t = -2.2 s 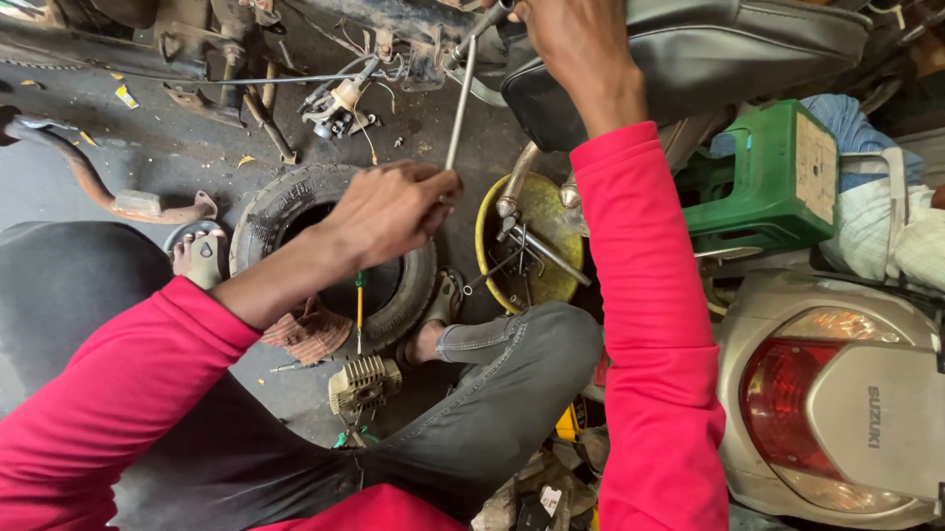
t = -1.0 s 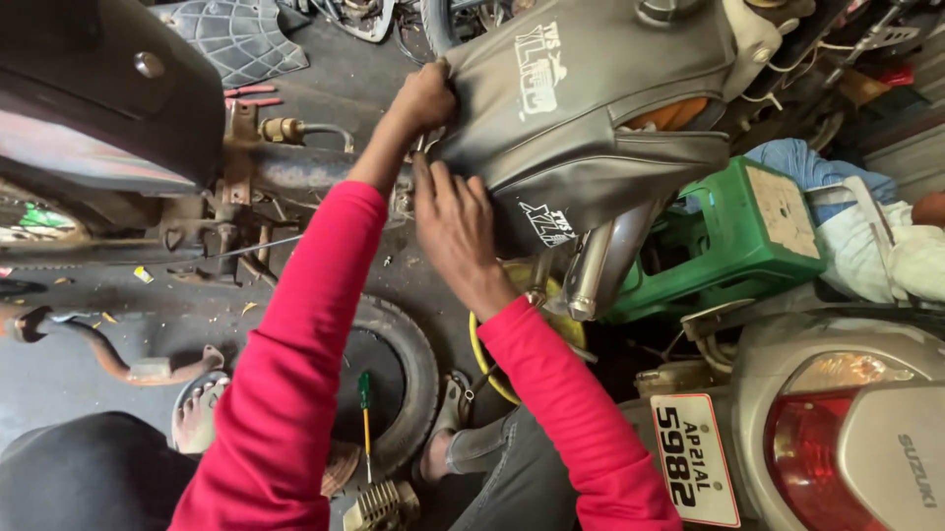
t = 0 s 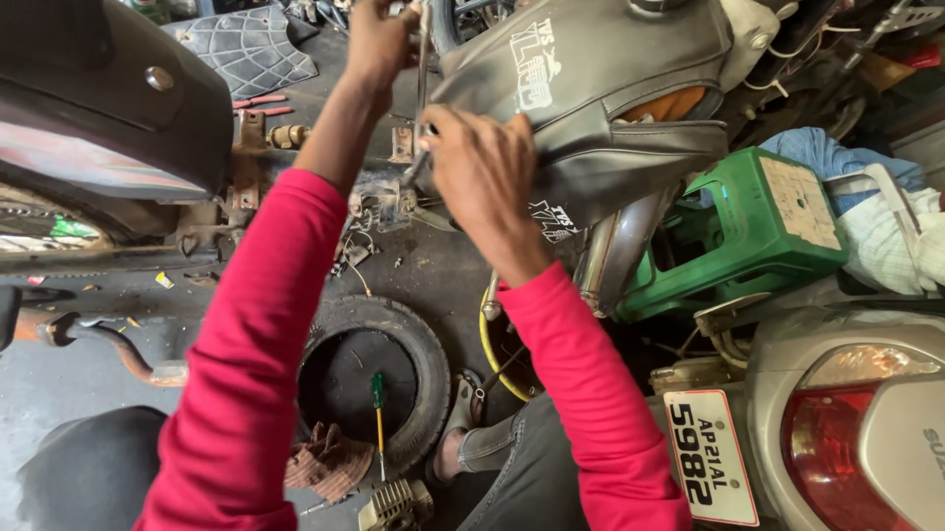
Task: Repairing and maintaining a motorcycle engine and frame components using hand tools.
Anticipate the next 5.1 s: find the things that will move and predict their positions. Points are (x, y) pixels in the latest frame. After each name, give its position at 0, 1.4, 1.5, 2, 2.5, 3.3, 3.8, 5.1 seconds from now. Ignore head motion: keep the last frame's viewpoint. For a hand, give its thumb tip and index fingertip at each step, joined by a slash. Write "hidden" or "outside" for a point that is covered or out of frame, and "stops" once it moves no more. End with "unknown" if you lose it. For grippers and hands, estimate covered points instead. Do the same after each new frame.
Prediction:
metal T-handle socket wrench: (422, 89) (370, 227) (372, 232) (387, 237) (399, 243) (349, 159) (430, 130) (434, 115)
left hand: (410, 9)/(415, 4) (321, 299)/(313, 288) (330, 305)/(324, 290) (360, 334)/(372, 303) (390, 336)/(395, 328) (267, 125)/(270, 108) (453, 58)/(440, 72) (436, 19)/(442, 24)
right hand: (428, 136)/(432, 124) (423, 149)/(410, 160) (422, 149)/(409, 160) (428, 147)/(409, 155) (428, 157)/(413, 166) (429, 169)/(421, 154) (417, 185)/(419, 152) (416, 149)/(428, 141)

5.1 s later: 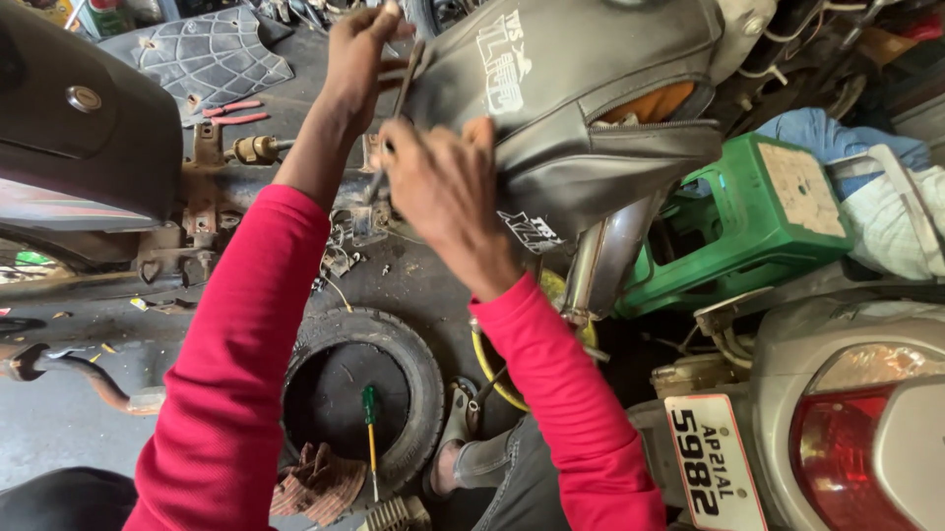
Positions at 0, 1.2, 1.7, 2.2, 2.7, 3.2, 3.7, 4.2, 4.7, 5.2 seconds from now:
metal T-handle socket wrench: (399, 112) (336, 263) (344, 260) (377, 267) (340, 259) (331, 187) (397, 170) (397, 158) (365, 123) (319, 214)
left hand: (392, 8)/(401, 13) (304, 331)/(303, 307) (319, 336)/(316, 307) (382, 369)/(390, 337) (286, 330)/(289, 307) (246, 157)/(247, 145) (387, 99)/(391, 81) (407, 95)/(409, 90) (343, 50)/(342, 46) (203, 175)/(188, 176)
right hand: (379, 150)/(390, 141) (389, 167)/(364, 173) (393, 166)/(365, 176) (408, 164)/(381, 174) (412, 262)/(399, 257) (391, 403)/(384, 391) (373, 441)/(365, 419) (374, 452)/(365, 425) (381, 447)/(371, 422) (381, 438)/(370, 410)

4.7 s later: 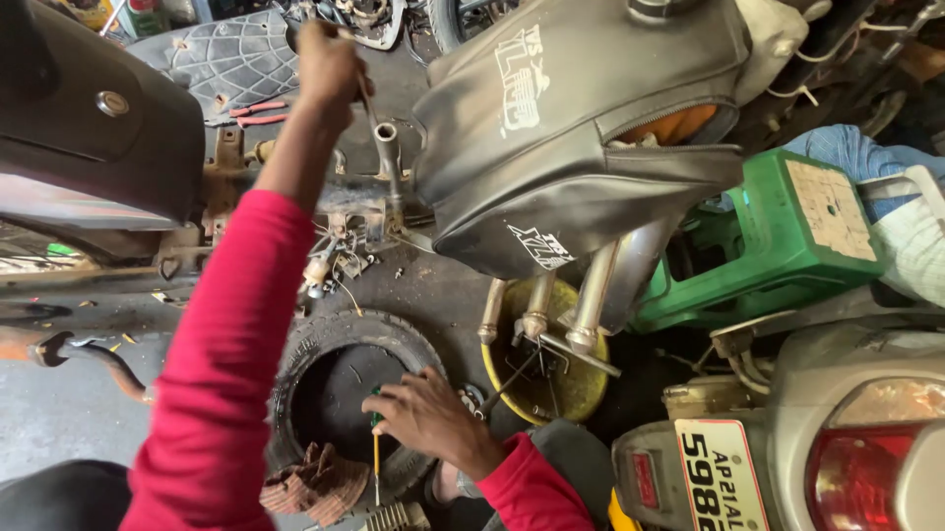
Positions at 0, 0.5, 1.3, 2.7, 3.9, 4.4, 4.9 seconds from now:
metal T-handle socket wrench: (371, 115) (321, 201) (308, 215) (375, 168) (349, 139) (291, 196) (307, 217)
left hand: (350, 42)/(350, 39) (209, 159)/(196, 160) (202, 218)/(188, 222) (345, 99)/(330, 63) (273, 69)/(273, 69) (226, 197)/(232, 194) (242, 218)/(249, 212)

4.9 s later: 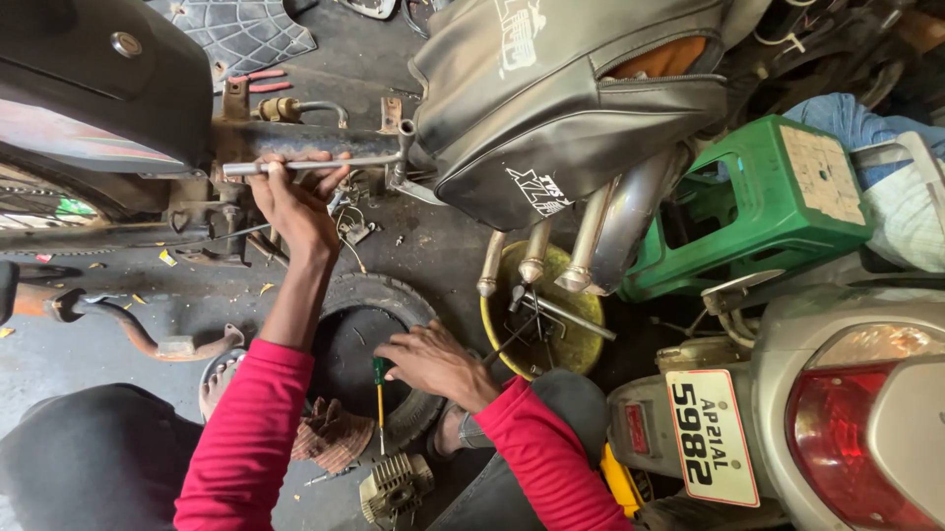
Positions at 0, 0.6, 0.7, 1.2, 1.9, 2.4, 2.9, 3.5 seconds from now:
metal T-handle socket wrench: (332, 164) (332, 151) (335, 140) (416, 101) (340, 57) (307, 161) (320, 168) (329, 147)
left hand: (271, 160)/(278, 155) (275, 139)/(286, 137) (291, 126)/(299, 120) (412, 102)/(417, 117) (362, 63)/(377, 79) (354, 155)/(350, 155) (364, 151)/(354, 151) (375, 146)/(369, 148)

